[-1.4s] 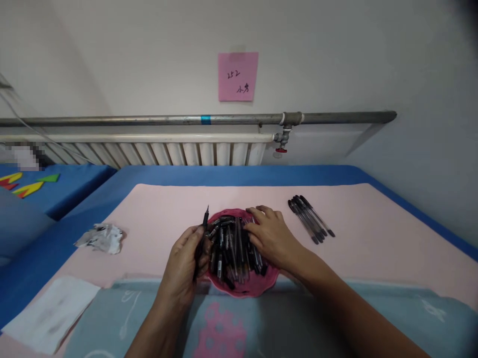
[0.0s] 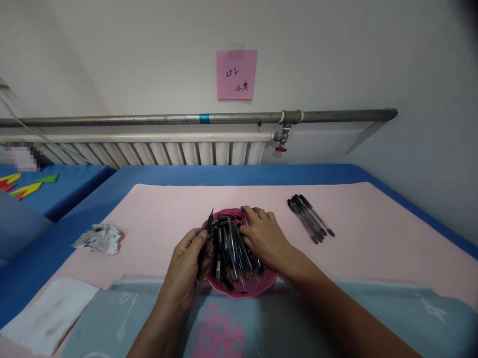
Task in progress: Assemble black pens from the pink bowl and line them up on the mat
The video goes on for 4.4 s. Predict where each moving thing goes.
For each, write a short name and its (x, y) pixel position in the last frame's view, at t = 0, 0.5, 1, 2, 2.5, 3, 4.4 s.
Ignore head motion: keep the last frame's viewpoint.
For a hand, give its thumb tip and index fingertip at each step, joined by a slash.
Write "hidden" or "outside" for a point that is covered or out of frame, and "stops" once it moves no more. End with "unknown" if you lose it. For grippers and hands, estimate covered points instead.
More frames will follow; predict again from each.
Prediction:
black gel pen: (205, 244) (212, 241) (227, 244) (230, 264) (231, 269) (229, 258) (230, 255)
silver pen tip cone: hidden hidden (245, 225) (250, 241) (249, 247) (244, 235) (245, 233)
left hand: (210, 229)/(208, 239) (217, 233)/(217, 239) (231, 246)/(233, 245) (232, 254)/(225, 269) (237, 256)/(228, 269) (231, 248)/(226, 260) (234, 253)/(240, 246)
right hand: (245, 234)/(242, 234) (246, 221)/(244, 222) (249, 224)/(252, 222) (255, 243)/(250, 229) (251, 249)/(248, 234) (247, 238)/(240, 231) (244, 236)/(246, 236)

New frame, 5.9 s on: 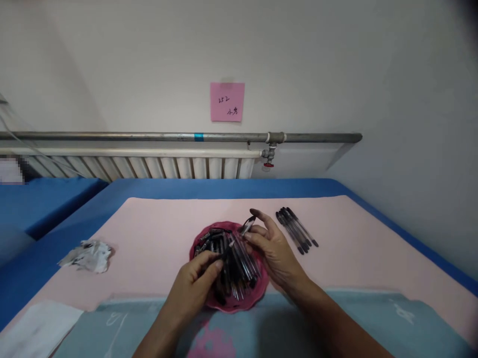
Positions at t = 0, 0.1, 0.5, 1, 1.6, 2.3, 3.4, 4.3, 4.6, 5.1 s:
black gel pen: (223, 256) (226, 257) (225, 255) (225, 260) (281, 224) (288, 235) stops
clear and black pen cap: (248, 225) (247, 225) (243, 231) (232, 242) hidden hidden hidden hidden hidden hidden
clear pen barrel: hidden hidden hidden hidden hidden hidden (209, 238) (219, 253) (227, 254) (229, 255)
pen refill with black grip: hidden hidden hidden hidden hidden hidden hidden (250, 225) (268, 216) (267, 217)
left hand: (224, 261)/(228, 261) (225, 261)/(228, 263) (225, 261)/(228, 269) (217, 252)/(224, 247) (213, 250)/(218, 247) (209, 257)/(213, 253) (211, 250)/(212, 253) (220, 260)/(225, 258) (223, 266)/(229, 263) (224, 267)/(231, 265)
right hand: (245, 234)/(249, 213) (245, 233)/(249, 212) (242, 237)/(246, 216) (230, 252)/(228, 234) (283, 226)/(282, 223) (251, 237)/(245, 239) (230, 265)/(232, 259) (248, 231)/(250, 233) (264, 218)/(267, 219) (261, 221)/(264, 222)

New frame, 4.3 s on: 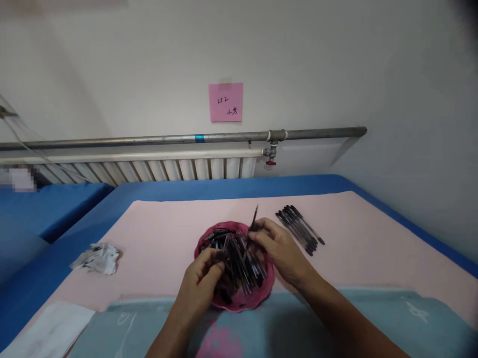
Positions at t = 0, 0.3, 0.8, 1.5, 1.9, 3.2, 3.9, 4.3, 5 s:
clear pen barrel: (223, 254) (231, 254) (232, 255) (235, 255) (210, 244) (230, 256) (234, 257) (234, 258) (226, 260)
pen refill with black grip: (252, 225) (271, 215) (270, 217) (264, 220) hidden (257, 226) (256, 227) (246, 233) (234, 251)
left hand: (224, 260)/(229, 258) (227, 266)/(233, 263) (229, 267)/(235, 265) (227, 267)/(233, 264) (214, 250)/(215, 244) (229, 267)/(229, 265) (231, 271)/(231, 268) (232, 269)/(232, 269) (232, 261)/(231, 266)
right hand: (251, 231)/(253, 232) (266, 218)/(269, 218) (263, 221)/(266, 221) (259, 224)/(262, 226) (246, 237)/(241, 235) (254, 224)/(254, 219) (254, 227)/(254, 222) (247, 236)/(248, 230) (234, 250)/(237, 238)

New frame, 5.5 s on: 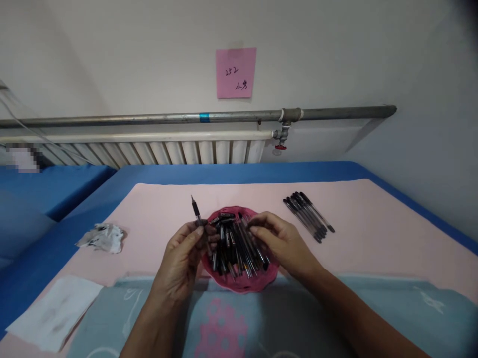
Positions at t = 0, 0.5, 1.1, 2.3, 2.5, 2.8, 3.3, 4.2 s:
clear pen barrel: (204, 233) (204, 234) (203, 235) (203, 232) (205, 232) (211, 232) (215, 233) (217, 238)
pen refill with black grip: (196, 208) (194, 209) (193, 208) (192, 207) (189, 210) (190, 215) (192, 218) (193, 223)
left hand: (209, 225)/(207, 224) (208, 226)/(206, 224) (207, 225)/(204, 224) (207, 223)/(201, 221) (206, 224)/(200, 222) (212, 228)/(207, 225) (214, 228)/(211, 230) (216, 230)/(213, 235)
right hand: (251, 227)/(248, 226) (230, 266)/(218, 268) (238, 255)/(231, 256) (233, 269)/(230, 267) (229, 257)/(222, 257) (233, 249)/(230, 244) (236, 247)/(235, 250) (238, 250)/(236, 256)

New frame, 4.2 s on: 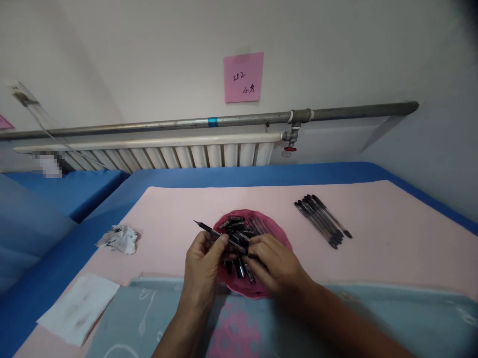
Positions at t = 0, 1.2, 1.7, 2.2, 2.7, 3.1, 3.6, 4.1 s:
clear pen barrel: (228, 242) (225, 240) (227, 242) (212, 233) (213, 234) (212, 236) (235, 243) (239, 248)
pen refill with black grip: (205, 227) (203, 226) (205, 226) (190, 221) (192, 221) (201, 217) (244, 231) (249, 239)
silver pen tip cone: hidden hidden hidden hidden hidden hidden (259, 220) (258, 231)
left hand: (227, 234)/(224, 239) (225, 233)/(223, 237) (225, 234)/(222, 239) (211, 228)/(211, 232) (212, 229)/(211, 232) (213, 232)/(217, 226) (241, 243)/(248, 248) (245, 248)/(255, 246)
right hand: (250, 255)/(248, 261) (246, 253)/(244, 256) (245, 256)/(244, 262) (240, 249)/(234, 249) (232, 250)/(226, 241) (245, 228)/(241, 228) (263, 221)/(256, 216) (260, 231)/(255, 223)

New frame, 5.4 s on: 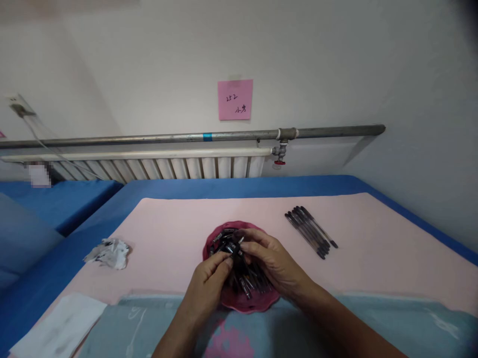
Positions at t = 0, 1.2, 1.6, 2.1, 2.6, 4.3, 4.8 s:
clear pen barrel: (226, 262) (226, 260) (227, 260) (210, 253) (210, 253) (225, 257) (213, 261)
pen refill with black grip: (235, 250) (234, 249) (236, 248) (215, 238) (217, 237) (232, 246) (214, 238)
silver pen tip cone: (241, 241) (241, 241) (242, 241) (219, 229) (220, 228) hidden hidden
clear and black pen cap: hidden hidden hidden hidden (239, 243) (240, 234) (214, 226)
left hand: (234, 258)/(236, 265) (233, 257)/(242, 256) (231, 260)/(238, 253) (215, 247)/(220, 251) (216, 247)/(222, 247) (230, 257)/(236, 252) (220, 246)/(222, 240)
right hand: (240, 243)/(237, 238) (241, 241)/(237, 237) (243, 239)/(238, 238) (237, 268)/(233, 269) (245, 245)/(235, 244) (237, 243)/(238, 237) (223, 272)/(221, 270)

